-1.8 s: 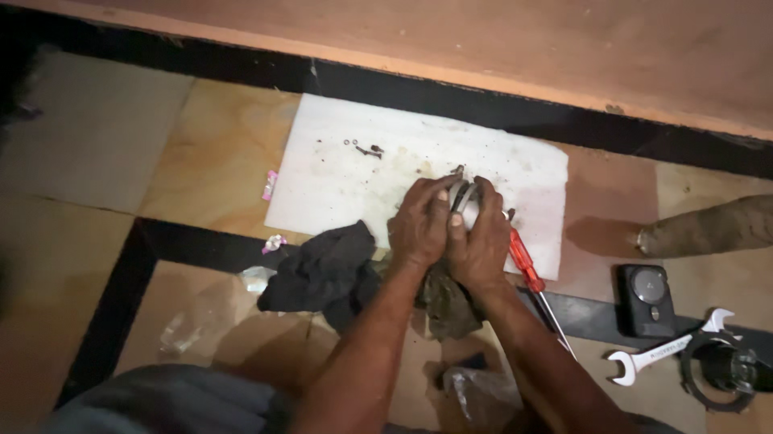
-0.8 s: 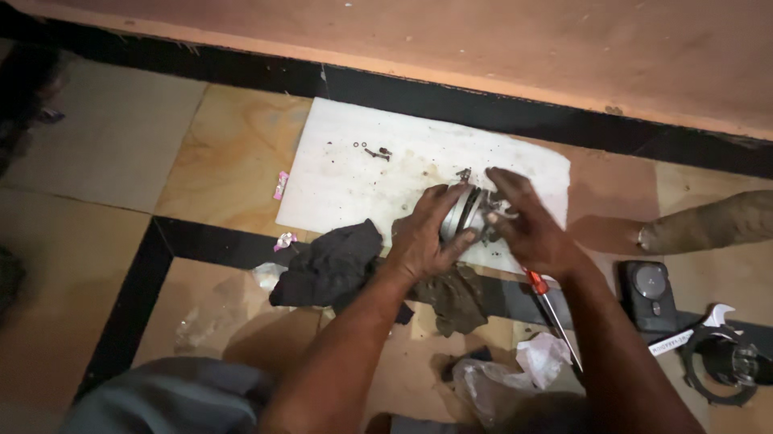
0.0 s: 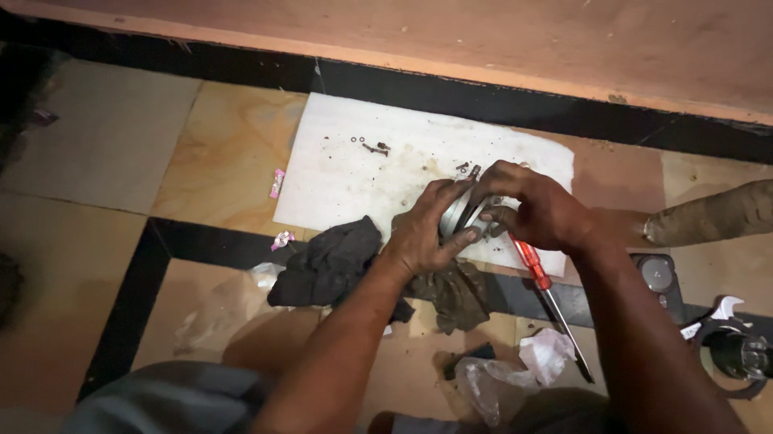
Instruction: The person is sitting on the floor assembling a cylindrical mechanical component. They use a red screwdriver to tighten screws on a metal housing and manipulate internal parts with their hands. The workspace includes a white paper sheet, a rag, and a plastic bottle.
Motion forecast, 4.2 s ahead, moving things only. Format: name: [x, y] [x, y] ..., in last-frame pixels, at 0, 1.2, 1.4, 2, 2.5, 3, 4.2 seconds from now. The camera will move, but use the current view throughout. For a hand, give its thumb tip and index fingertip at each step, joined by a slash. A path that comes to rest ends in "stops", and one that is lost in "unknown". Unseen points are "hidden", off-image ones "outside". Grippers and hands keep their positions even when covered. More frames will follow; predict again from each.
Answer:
cylindrical metal housing with black ring: [463, 215] [468, 218] [468, 214] [473, 214] [471, 222] [480, 214] [476, 213]
left hand: [477, 236]/[466, 180] [478, 241]/[475, 188] [478, 237]/[480, 189] [483, 231]/[483, 189] [485, 251]/[488, 197] [496, 242]/[491, 187] [484, 250]/[476, 173]
right hand: [486, 218]/[474, 198] [500, 221]/[482, 207] [501, 223]/[492, 205] [495, 219]/[504, 213] [495, 227]/[500, 223] [499, 219]/[502, 205] [478, 218]/[496, 185]

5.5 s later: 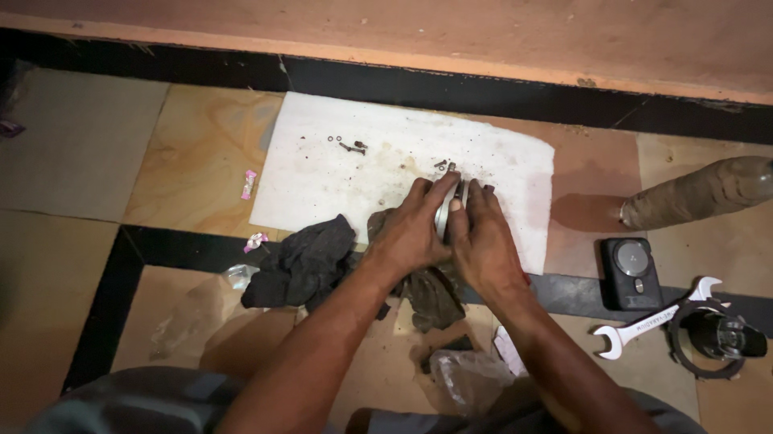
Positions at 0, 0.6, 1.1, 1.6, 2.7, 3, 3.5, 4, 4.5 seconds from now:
left hand: [456, 245]/[455, 171] [452, 252]/[447, 173] [460, 244]/[453, 170] [459, 230]/[450, 170] [457, 236]/[457, 179] [456, 233]/[454, 180] [459, 239]/[458, 182] [449, 251]/[450, 187] [449, 253]/[454, 187]
right hand: [456, 205]/[474, 180] [465, 204]/[470, 189] [472, 205]/[471, 201] [465, 223]/[473, 206] [473, 209]/[470, 204] [470, 210]/[471, 202] [472, 218]/[482, 193] [438, 240]/[481, 190] [439, 238]/[475, 187]

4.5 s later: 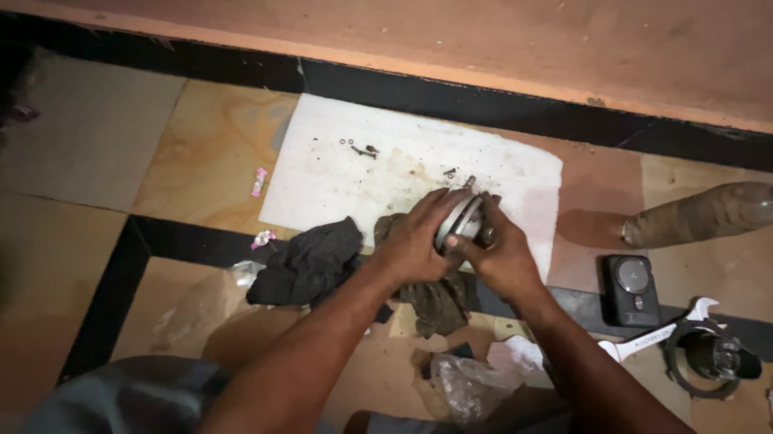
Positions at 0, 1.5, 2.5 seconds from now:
left hand: [455, 255]/[464, 190] [475, 240]/[462, 181] [476, 239]/[464, 180]
right hand: [447, 239]/[483, 191] [476, 219]/[474, 211] [478, 217]/[480, 207]

